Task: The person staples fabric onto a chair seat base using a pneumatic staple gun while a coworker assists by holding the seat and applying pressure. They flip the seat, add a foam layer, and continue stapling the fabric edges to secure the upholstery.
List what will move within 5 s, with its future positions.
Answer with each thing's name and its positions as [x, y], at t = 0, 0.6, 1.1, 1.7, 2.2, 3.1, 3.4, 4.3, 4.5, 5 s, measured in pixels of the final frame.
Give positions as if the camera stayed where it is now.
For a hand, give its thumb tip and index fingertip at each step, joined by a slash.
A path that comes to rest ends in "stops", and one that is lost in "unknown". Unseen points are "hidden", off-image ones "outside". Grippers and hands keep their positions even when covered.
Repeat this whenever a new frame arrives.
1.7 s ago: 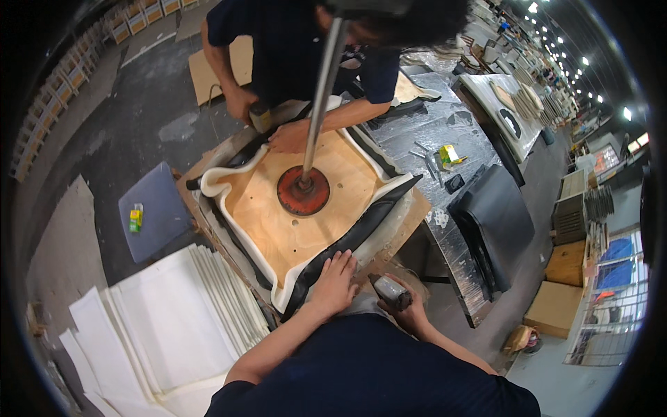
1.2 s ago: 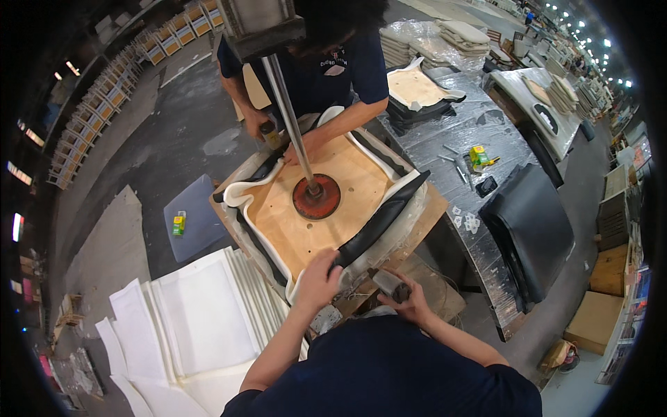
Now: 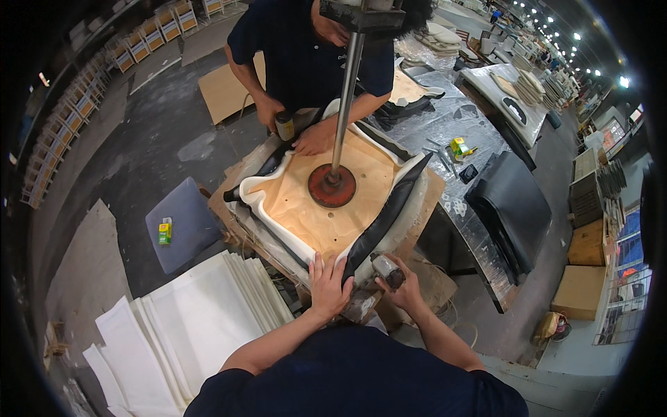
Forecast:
pneumatic staple gun: [388, 272] [388, 265] [415, 197] [405, 194] [404, 191] [435, 279] [413, 291] [408, 253] [411, 259] [412, 262]
plywood chair seat with foam and black cover: [328, 196] [325, 196] [330, 198] [325, 199] [329, 197] [334, 195] [335, 195] [327, 188] [333, 192] [342, 194]
left hand: [351, 278]/[343, 256] [352, 281]/[346, 259] [355, 282]/[349, 260] [355, 283]/[348, 262] [356, 280]/[348, 258] [331, 291]/[332, 268] [354, 290]/[362, 269] [372, 166]/[362, 149] [374, 165]/[366, 150] [382, 211]/[380, 207]
right hand: [375, 280]/[382, 254] [380, 276]/[384, 257] [400, 208]/[403, 204] [395, 208]/[400, 204] [390, 207]/[398, 205] [419, 288]/[424, 266] [402, 304]/[404, 278] [398, 265]/[400, 240] [400, 269]/[403, 244] [401, 271]/[403, 250]

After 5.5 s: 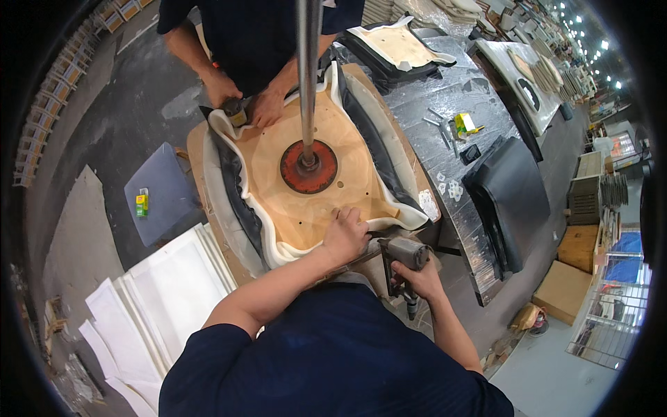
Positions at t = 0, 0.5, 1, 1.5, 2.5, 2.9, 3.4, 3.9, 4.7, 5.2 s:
pneumatic staple gun: [404, 253] [400, 227] [394, 221] [391, 219] [391, 224] [360, 244] [352, 240] [409, 230] [392, 210] [393, 210]
left hand: [367, 240]/[363, 232] [369, 225]/[365, 222] [369, 225]/[368, 223] [350, 240]/[348, 233] [332, 249]/[327, 247] [333, 245]/[329, 246] [332, 245]/[329, 246] [360, 232]/[355, 218] [371, 220]/[369, 215] [371, 227]/[363, 219]
right hand: [392, 263]/[394, 249] [385, 237]/[388, 231] [380, 230]/[385, 227] [376, 228]/[383, 224] [374, 237]/[383, 228] [344, 255]/[348, 247] [337, 251]/[345, 245] [391, 248]/[395, 238] [379, 223]/[383, 221] [378, 223]/[383, 212]

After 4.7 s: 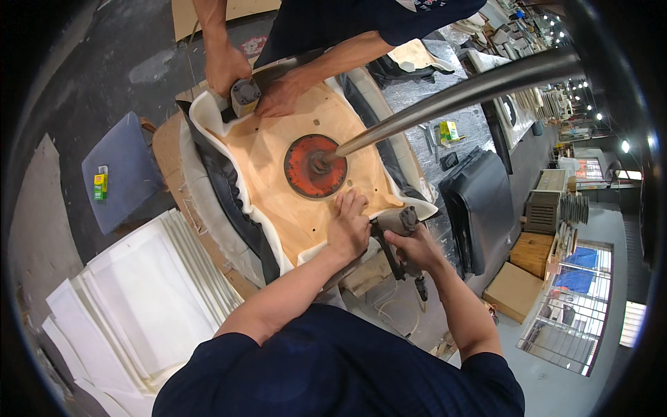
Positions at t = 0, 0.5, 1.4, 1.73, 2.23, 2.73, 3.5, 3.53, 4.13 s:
pneumatic staple gun: [396, 222] [395, 221] [384, 227] [382, 226] [380, 229] [375, 231] [378, 243] [379, 243] [368, 239]
left hand: [369, 226]/[366, 221] [367, 233]/[360, 224] [360, 233]/[354, 225] [355, 237]/[349, 230] [354, 237]/[348, 229] [347, 237]/[344, 227] [340, 250]/[329, 209] [338, 251]/[327, 210] [340, 244]/[332, 207]
right hand: [384, 234]/[384, 231] [380, 233]/[383, 221] [374, 243]/[377, 234] [370, 240]/[375, 228] [367, 242]/[371, 228] [362, 246]/[367, 236] [363, 256]/[366, 250] [364, 258]/[366, 253] [352, 254]/[357, 247]

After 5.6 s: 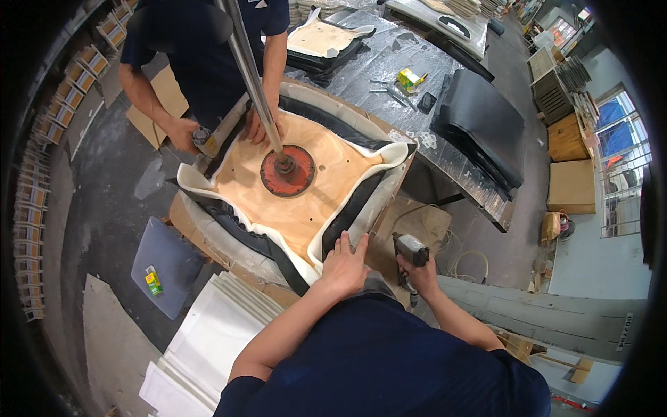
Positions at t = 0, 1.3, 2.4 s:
pneumatic staple gun: [411, 251] [438, 167] [424, 139]
plywood chair seat with foam and black cover: [290, 183] [291, 183] [282, 195]
left hand: [366, 269]/[362, 233] [363, 232]/[352, 225] [366, 238]/[354, 226]
right hand: [395, 258]/[401, 246] [430, 171]/[433, 170] [431, 135]/[435, 130]

